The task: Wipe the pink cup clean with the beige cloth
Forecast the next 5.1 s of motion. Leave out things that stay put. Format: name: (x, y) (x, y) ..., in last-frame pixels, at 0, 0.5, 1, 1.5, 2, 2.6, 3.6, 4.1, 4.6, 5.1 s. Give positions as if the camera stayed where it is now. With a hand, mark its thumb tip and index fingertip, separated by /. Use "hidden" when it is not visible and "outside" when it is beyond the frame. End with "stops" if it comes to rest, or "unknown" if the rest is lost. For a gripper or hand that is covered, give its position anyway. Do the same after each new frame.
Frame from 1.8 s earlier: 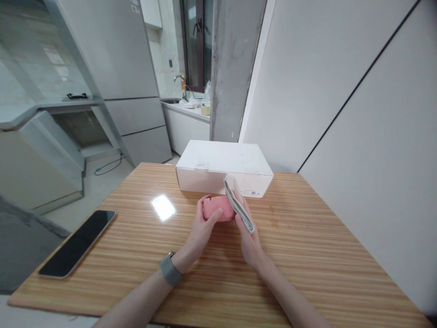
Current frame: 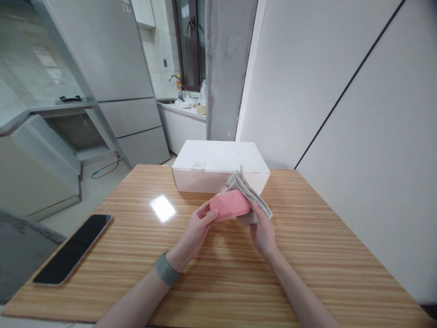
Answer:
pink faceted cup: (230, 205) (223, 208) (217, 210) (230, 207) (227, 213) (230, 213) (220, 209) (229, 230) (238, 225) (220, 216)
folded beige cloth: (249, 196) (242, 200) (234, 203) (249, 195) (244, 194) (246, 194) (235, 202) (242, 198) (250, 197) (232, 202)
left hand: (219, 209)/(221, 199) (216, 210)/(218, 197) (224, 215)/(210, 193) (220, 211)/(217, 194) (225, 219)/(217, 198) (218, 205)/(213, 197) (219, 210)/(210, 194) (223, 210)/(222, 201) (240, 241)/(229, 199) (218, 208)/(220, 198)
right hand: (253, 200)/(246, 189) (244, 207)/(238, 197) (234, 217)/(231, 196) (254, 200)/(247, 191) (251, 201)/(242, 194) (248, 202)/(242, 194) (235, 215)/(232, 195) (249, 204)/(242, 199) (259, 203)/(251, 200) (235, 215)/(232, 203)

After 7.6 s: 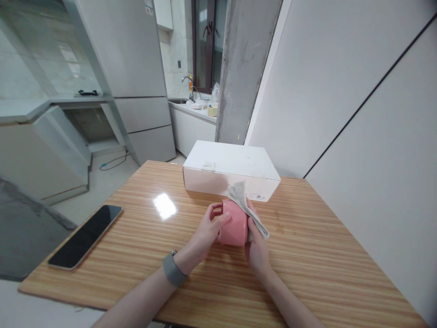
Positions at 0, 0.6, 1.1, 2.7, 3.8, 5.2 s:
pink faceted cup: (233, 223) (237, 225) (232, 225) (233, 226) (221, 225) (232, 217)
folded beige cloth: (247, 207) (251, 203) (247, 211) (242, 212) (231, 216) (250, 211)
left hand: (230, 212)/(225, 206) (247, 245)/(229, 198) (228, 213)/(224, 198) (233, 218)/(227, 201) (218, 202)/(232, 205) (242, 237)/(224, 194)
right hand: (249, 216)/(244, 205) (257, 209)/(245, 206) (249, 221)/(244, 207) (248, 227)/(237, 211) (237, 240)/(224, 221) (255, 207)/(238, 201)

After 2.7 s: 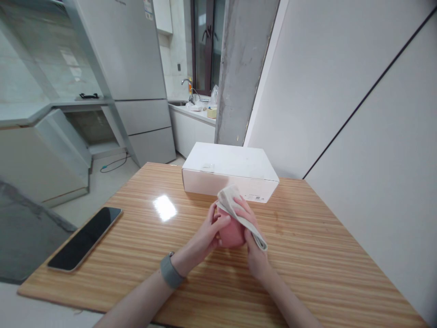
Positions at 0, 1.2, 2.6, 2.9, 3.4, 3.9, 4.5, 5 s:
pink faceted cup: (231, 227) (219, 226) (230, 218) (220, 214) (229, 216) (226, 212) (211, 202) (226, 212)
folded beige cloth: (240, 213) (229, 217) (248, 212) (245, 215) (252, 212) (248, 216) (251, 243) (288, 281)
left hand: (231, 218)/(226, 202) (217, 203)/(230, 206) (240, 238)/(222, 195) (218, 203)/(222, 206) (233, 225)/(218, 197) (235, 229)/(206, 187) (216, 205)/(196, 186) (227, 214)/(210, 193)
right hand: (245, 227)/(235, 212) (235, 241)/(222, 222) (253, 208)/(236, 202) (256, 212)/(240, 205) (255, 210)/(244, 204) (258, 206)/(241, 200) (266, 219)/(252, 223) (300, 259)/(304, 240)

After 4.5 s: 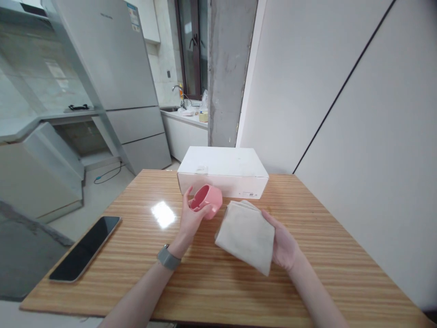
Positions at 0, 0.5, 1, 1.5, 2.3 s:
pink faceted cup: (207, 201) (221, 210) (258, 215) (285, 220) (283, 219)
folded beige cloth: (247, 236) (283, 269) (305, 275) stops
left hand: (212, 204)/(192, 188) (222, 212)/(206, 194) (269, 230)/(245, 192) (300, 236)/(284, 203) (219, 264)/(219, 279)
right hand: (259, 212)/(246, 217) (292, 247)/(295, 229) (309, 253)/(309, 235) (336, 255)/(332, 242) (222, 273)/(215, 275)

